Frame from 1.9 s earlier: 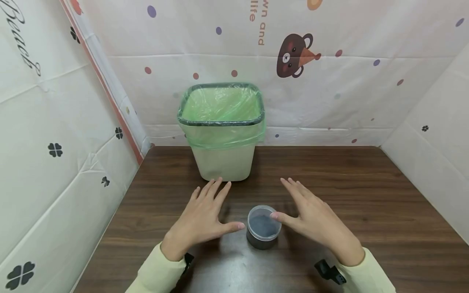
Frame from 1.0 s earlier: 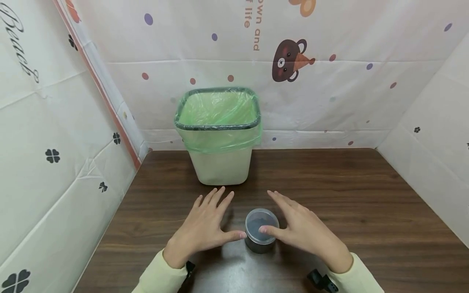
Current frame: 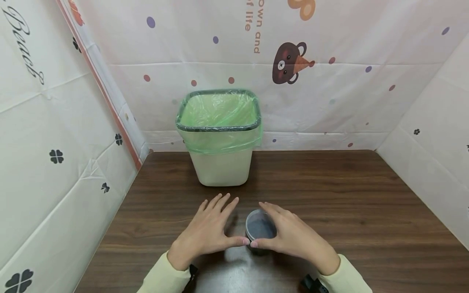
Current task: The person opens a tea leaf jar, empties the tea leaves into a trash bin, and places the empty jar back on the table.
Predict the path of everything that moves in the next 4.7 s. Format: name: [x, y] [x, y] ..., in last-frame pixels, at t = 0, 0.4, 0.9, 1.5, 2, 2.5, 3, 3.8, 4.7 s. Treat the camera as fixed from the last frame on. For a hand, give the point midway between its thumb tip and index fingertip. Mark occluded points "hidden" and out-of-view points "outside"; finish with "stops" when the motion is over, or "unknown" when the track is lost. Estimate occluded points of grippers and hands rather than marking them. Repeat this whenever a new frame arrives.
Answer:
clear plastic jar of dark tea leaves: [260, 237] [260, 237] [256, 239] [251, 234] [245, 230] stops

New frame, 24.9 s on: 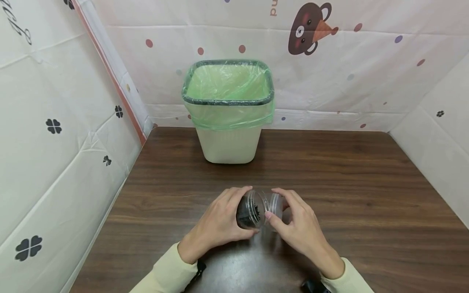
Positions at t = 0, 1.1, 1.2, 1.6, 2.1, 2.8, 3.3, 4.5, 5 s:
round translucent jar lid: [274, 210] [275, 210] [275, 210] [275, 211] [275, 213] [274, 217] [272, 218] [276, 222] [277, 224]
left hand: [256, 210] [254, 210] [254, 210] [254, 210] [252, 209] [251, 207] [249, 206] stops
right hand: [272, 204] [273, 204] [273, 205] [272, 206] [272, 208] [272, 214] [272, 217] [278, 223] [279, 226]

